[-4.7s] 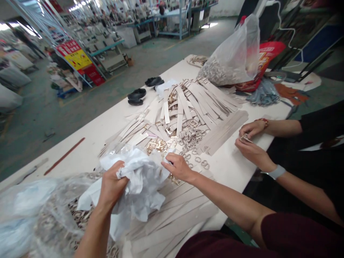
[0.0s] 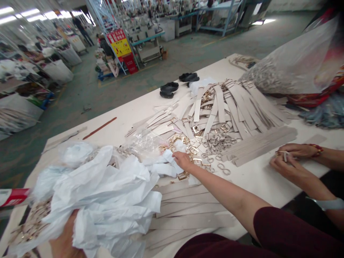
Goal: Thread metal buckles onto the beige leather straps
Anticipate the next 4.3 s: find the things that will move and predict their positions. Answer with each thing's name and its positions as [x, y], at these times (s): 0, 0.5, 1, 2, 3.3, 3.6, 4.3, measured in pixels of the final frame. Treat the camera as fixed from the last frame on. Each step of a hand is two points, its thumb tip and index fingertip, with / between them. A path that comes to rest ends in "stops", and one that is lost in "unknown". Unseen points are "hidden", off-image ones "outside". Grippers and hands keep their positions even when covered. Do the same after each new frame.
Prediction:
crumpled white wrapping paper: [110, 201] [140, 199] [146, 199] [153, 193] [117, 223] [126, 222] [121, 228]
right hand: [176, 158]/[173, 156] [170, 144]/[167, 138] [169, 163]/[167, 161] [165, 143]/[166, 145] [166, 175]/[164, 168] [168, 167]/[167, 165] [171, 163]/[172, 166]

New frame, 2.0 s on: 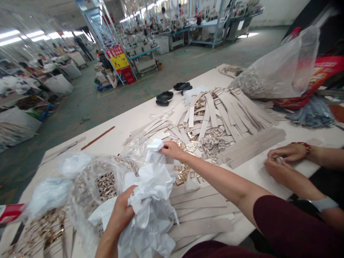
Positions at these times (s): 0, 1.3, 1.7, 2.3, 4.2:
crumpled white wrapping paper: [150, 201] [115, 236] [125, 233] [119, 240] [138, 228]
right hand: [160, 151]/[162, 152] [165, 183]/[162, 175] [166, 174]/[165, 172] [168, 170]/[170, 173] [159, 160]/[164, 160]

